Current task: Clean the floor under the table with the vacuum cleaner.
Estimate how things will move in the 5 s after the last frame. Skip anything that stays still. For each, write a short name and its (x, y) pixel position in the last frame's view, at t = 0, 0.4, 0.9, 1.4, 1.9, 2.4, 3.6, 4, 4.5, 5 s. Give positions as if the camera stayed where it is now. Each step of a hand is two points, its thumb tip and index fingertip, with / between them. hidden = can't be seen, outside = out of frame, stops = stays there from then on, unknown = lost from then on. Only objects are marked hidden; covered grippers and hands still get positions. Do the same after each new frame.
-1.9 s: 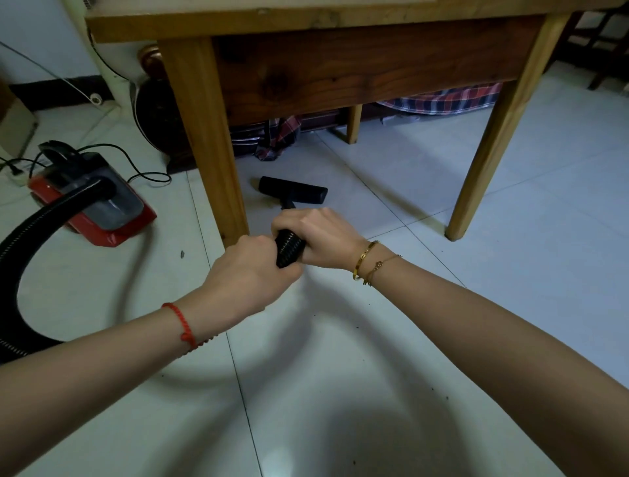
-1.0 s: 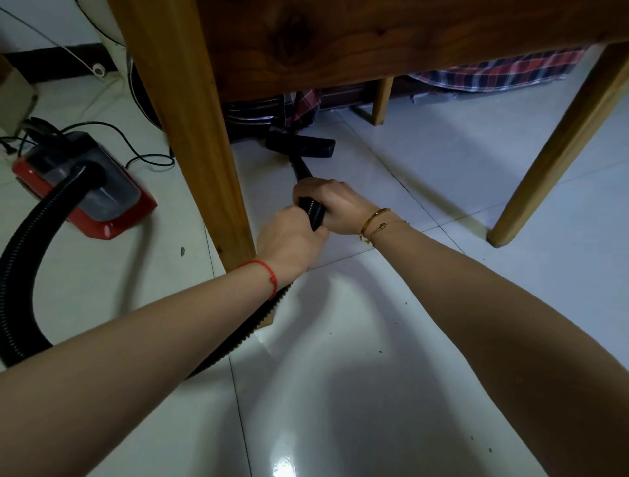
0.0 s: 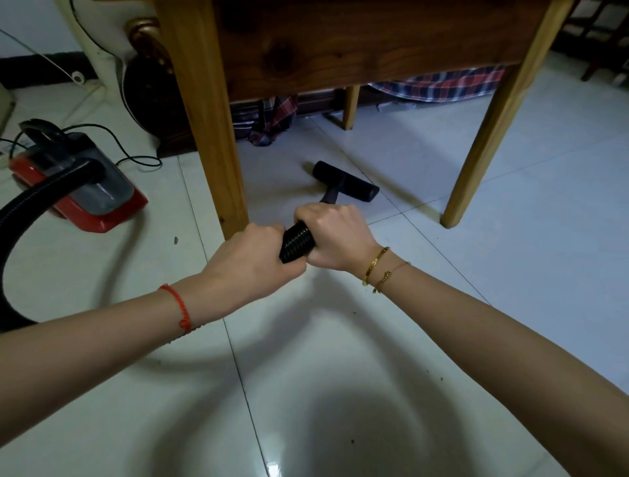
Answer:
black vacuum hose with wand and floor nozzle: (298, 239) (323, 223) (357, 204) (354, 207) (366, 200) (356, 101) (449, 84) (297, 105) hidden (48, 193)
left hand: (305, 255)/(283, 253) (325, 236)/(308, 233) (356, 212)/(344, 212) (352, 217)/(339, 214) (363, 207)/(344, 209) (370, 73)/(317, 80) (462, 59)/(422, 76) (278, 77)/(236, 95) unknown
right hand: (305, 242)/(309, 230) (328, 224)/(331, 215) (363, 202)/(359, 198) (357, 203)/(357, 200) (364, 199)/(365, 196) (356, 123)/(352, 123) (444, 97)/(435, 102) (302, 118)/(305, 126) unknown

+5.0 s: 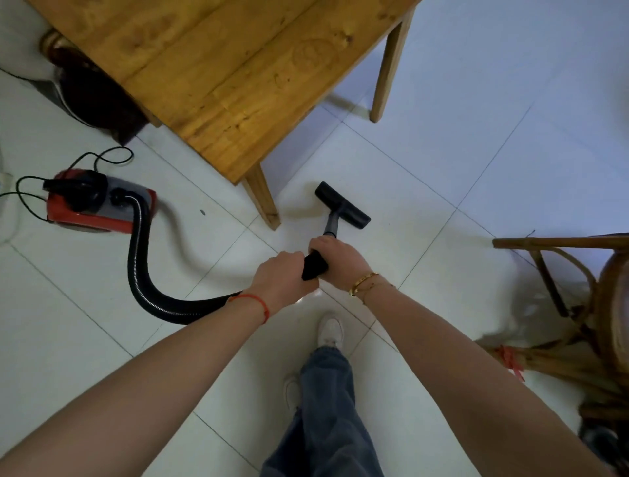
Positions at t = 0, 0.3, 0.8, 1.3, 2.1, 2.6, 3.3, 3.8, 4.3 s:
black vacuum hose with wand and floor nozzle: (314, 264) (359, 211) (378, 172) (323, 224) (147, 358) (62, 351) (91, 216) (92, 151) (69, 168)
left hand: (313, 274)/(300, 272) (357, 220)/(346, 219) (376, 177)/(367, 177) (320, 231)/(309, 232) (135, 376)/(118, 374) (48, 368)/(29, 370) (83, 220)/(73, 229) (89, 154)/(82, 163) (63, 175)/(46, 180)
right hand: (315, 263)/(314, 257) (358, 214)/(355, 209) (378, 177)/(373, 172) (325, 227)/(322, 220) (159, 360)/(160, 347) (81, 348)/(76, 335) (107, 217)/(99, 211) (102, 154)/(90, 149) (82, 172)/(75, 168)

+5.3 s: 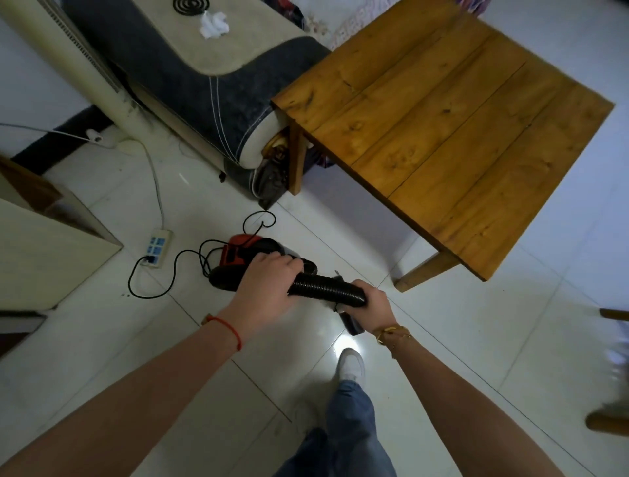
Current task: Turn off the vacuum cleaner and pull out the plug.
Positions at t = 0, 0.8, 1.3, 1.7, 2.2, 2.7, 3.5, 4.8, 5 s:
black vacuum hose with wand and floor nozzle: (329, 289) (316, 211) (317, 215) (313, 220) (313, 218) (297, 216) (306, 221) (294, 227) (295, 228)
left hand: (301, 284)/(303, 268) (249, 195)/(235, 175) (230, 211)/(224, 223) (238, 224)/(234, 209) (256, 224)/(252, 215) (252, 227)/(252, 221) (234, 259)/(233, 248) (226, 255)/(227, 257) (226, 258)/(228, 257)
right hand: (340, 307)/(342, 294) (329, 250)/(333, 241) (313, 232)/(322, 230) (283, 240)/(312, 227) (272, 244)/(321, 226) (267, 242)/(308, 225) (282, 235)/(305, 223) (272, 230)/(298, 221) (273, 231)/(299, 221)

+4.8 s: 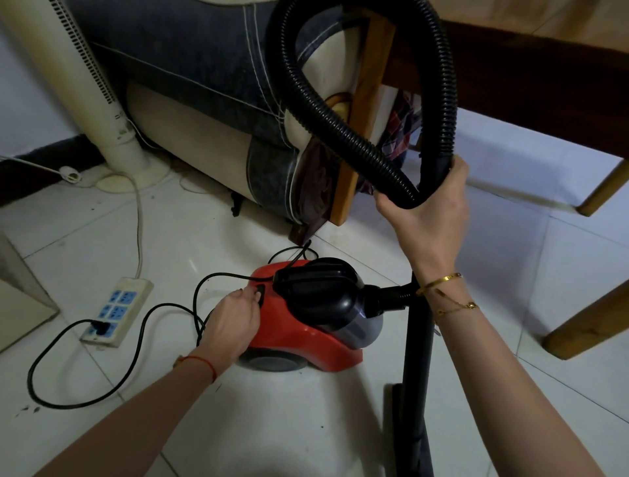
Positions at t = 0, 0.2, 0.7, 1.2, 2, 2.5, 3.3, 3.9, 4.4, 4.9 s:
red canister vacuum cleaner: (300, 315) (300, 315) (300, 315) (305, 312) (302, 308) (297, 302) (269, 272) (273, 268) (274, 267) (263, 260)
black vacuum hose with wand and floor nozzle: (434, 167) (437, 169) (456, 166) (446, 151) (354, 159) (365, 120) (342, 83) (342, 94) (345, 82) (340, 121)
left hand: (255, 291)/(253, 300) (254, 297)/(255, 300) (271, 299)/(275, 286) (277, 294)/(271, 285) (271, 309)/(269, 265) (287, 267)/(288, 242) (247, 235)/(261, 217) (255, 233)/(259, 205) (246, 234)/(243, 201) (161, 283)/(159, 250)
right hand: (380, 185)/(437, 157) (383, 185)/(440, 156) (395, 180)/(457, 150) (379, 182)/(453, 128) (312, 212)/(367, 142) (323, 157)/(384, 105) (299, 118)/(357, 73) (297, 126)/(365, 81) (305, 117)/(361, 76) (178, 220)/(186, 187)

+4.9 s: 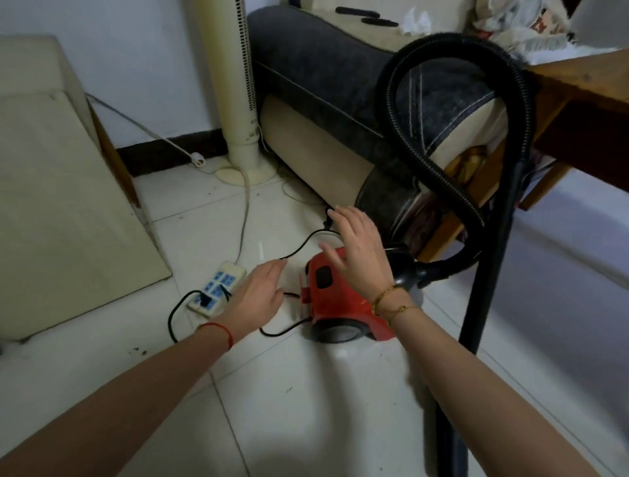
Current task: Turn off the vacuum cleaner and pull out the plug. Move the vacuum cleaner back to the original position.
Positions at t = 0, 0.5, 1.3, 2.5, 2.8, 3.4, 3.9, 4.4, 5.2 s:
red canister vacuum cleaner: (344, 295) (344, 295) (344, 295) (344, 295) (344, 295) (344, 295) (344, 295) (344, 295) (362, 296)
black power plug with cord: (204, 299) (204, 299) (203, 293) (204, 298) (201, 285) (212, 269) (257, 234) (336, 211) (398, 228)
left hand: (280, 286)/(284, 256) (154, 284)/(160, 263) (208, 307)/(200, 299) (206, 305)/(198, 290) (205, 306)/(195, 294) (171, 275)/(191, 285) (251, 269)/(260, 264) (353, 262)/(347, 218) (387, 259)/(382, 250)
right hand: (321, 240)/(332, 211) (214, 279)/(219, 268) (193, 292)/(203, 288) (202, 288)/(201, 286) (202, 275)/(203, 275) (212, 267)/(215, 268) (272, 248)/(257, 230) (393, 193)/(399, 172) (451, 220)/(521, 183)

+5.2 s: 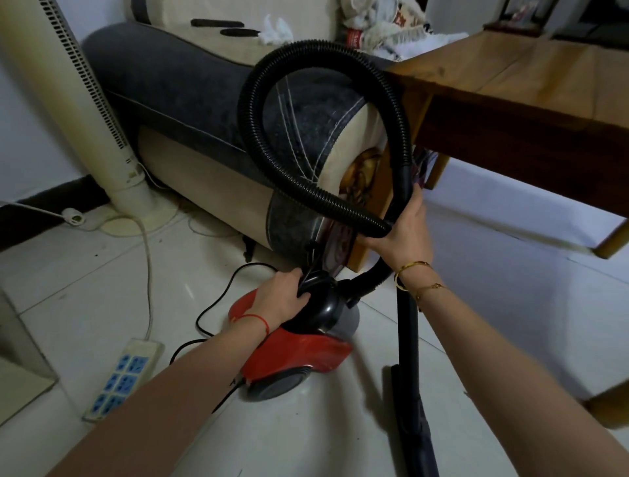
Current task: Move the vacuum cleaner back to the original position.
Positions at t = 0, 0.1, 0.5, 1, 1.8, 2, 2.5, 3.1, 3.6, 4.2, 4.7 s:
red canister vacuum cleaner: (297, 329) (297, 329) (287, 351) (228, 431) hidden hidden hidden hidden hidden hidden hidden
black vacuum hose with wand and floor nozzle: (401, 192) (400, 191) (399, 191) (445, 24) hidden hidden hidden hidden hidden hidden hidden
black power plug with cord: (313, 250) (312, 248) (312, 270) (232, 80) hidden hidden hidden hidden hidden hidden hidden
left hand: (308, 289)/(301, 279) (309, 287)/(302, 281) (289, 308)/(285, 302) (155, 249)/(165, 240) unknown
right hand: (358, 235)/(411, 183) (363, 234)/(409, 186) (363, 226)/(402, 191) unknown

